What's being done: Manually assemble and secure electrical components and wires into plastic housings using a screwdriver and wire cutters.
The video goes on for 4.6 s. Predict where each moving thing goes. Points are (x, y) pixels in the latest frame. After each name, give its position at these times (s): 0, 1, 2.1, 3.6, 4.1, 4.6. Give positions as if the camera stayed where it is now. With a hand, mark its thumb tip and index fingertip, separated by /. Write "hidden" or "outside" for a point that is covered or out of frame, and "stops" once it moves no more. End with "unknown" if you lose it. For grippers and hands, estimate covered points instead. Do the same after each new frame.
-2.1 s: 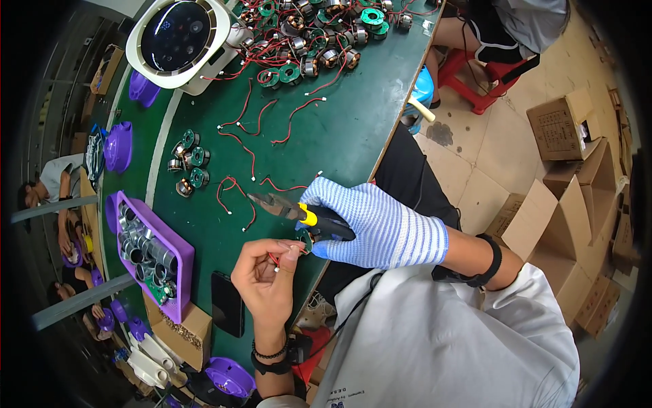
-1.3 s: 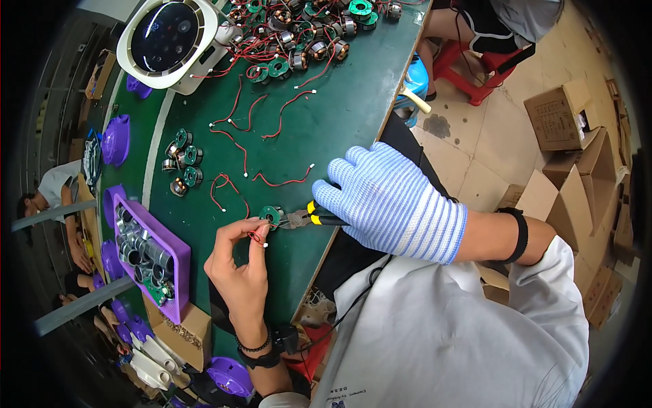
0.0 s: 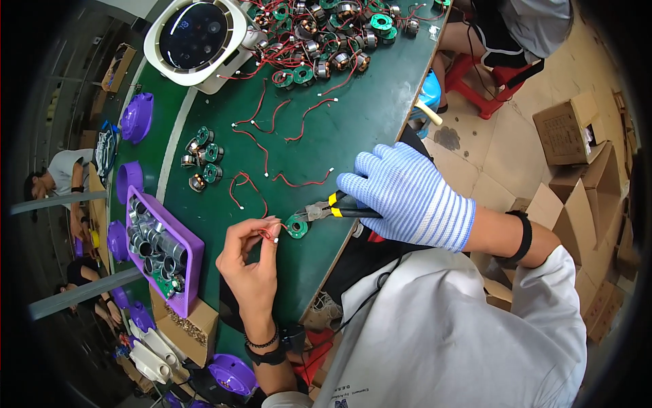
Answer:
yellow and black wire cutters: (334, 208) (337, 156) hidden (340, 155) (320, 138) (319, 138)
small motor with green circuit board: (296, 226) (202, 186) (198, 193) stops
small motor with green circuit board: hidden hidden (156, 72) (111, 78) hidden hidden
left hand: (273, 226)/(264, 221) (215, 196)/(198, 182) (153, 66)/(152, 67) (104, 87)/(108, 80) outside outside
right hand: (364, 213)/(351, 185) (358, 173)/(349, 142) (357, 176)/(356, 155) (350, 171)/(344, 138) (333, 156)/(331, 125) (336, 150)/(331, 125)

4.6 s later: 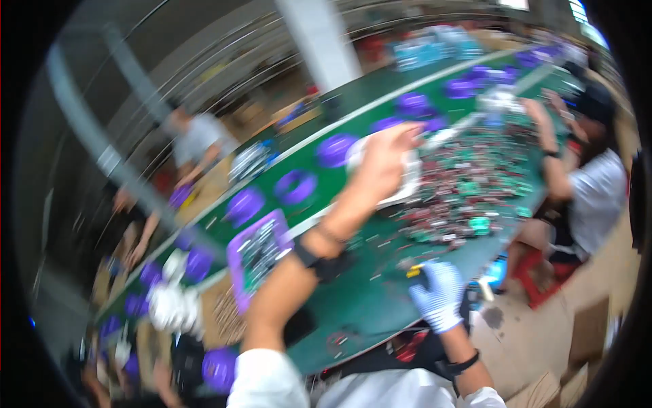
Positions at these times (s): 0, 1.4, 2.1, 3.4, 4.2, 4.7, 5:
yellow and black wire cutters: (415, 272) (375, 304) stops
red wire with white connector: hidden (322, 284) (342, 298) (367, 267) (364, 262) (370, 268) (373, 271)
left hand: (417, 137)/(422, 130) (345, 307)/(345, 290) (353, 303)/(354, 283) stops
right hand: (419, 284)/(425, 269) (387, 319)/(386, 295) (392, 315)/(393, 299) (387, 315)/(390, 298) (387, 317)/(392, 302) stops

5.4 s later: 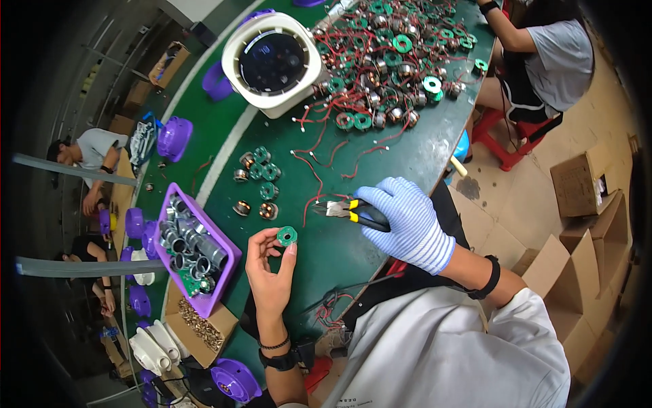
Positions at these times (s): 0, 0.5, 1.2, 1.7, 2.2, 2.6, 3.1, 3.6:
yellow and black wire cutters: (354, 211) (363, 194) (376, 199) (394, 207) (379, 202) (365, 192) (360, 186) (323, 257)
small motor with green circuit board: (287, 237) (246, 193) stops
small motor with red wire: (162, 164) (162, 164) (162, 164) (162, 164) (169, 145) (212, 126) (255, 250) hidden
left hand: (293, 246)/(277, 226) (252, 201)/(236, 189) (173, 179)/(166, 181) (159, 172)/(156, 171) (158, 157)/(158, 160) (161, 184)/(163, 187) (249, 245)/(235, 232) (254, 227)/(246, 209)
right hand: (366, 224)/(361, 194) (373, 204)/(371, 178) (383, 211)/(382, 186) (398, 215)/(395, 191) (384, 214)/(386, 188) (373, 205)/(375, 180) (372, 199)/(370, 173) (338, 266)/(323, 238)

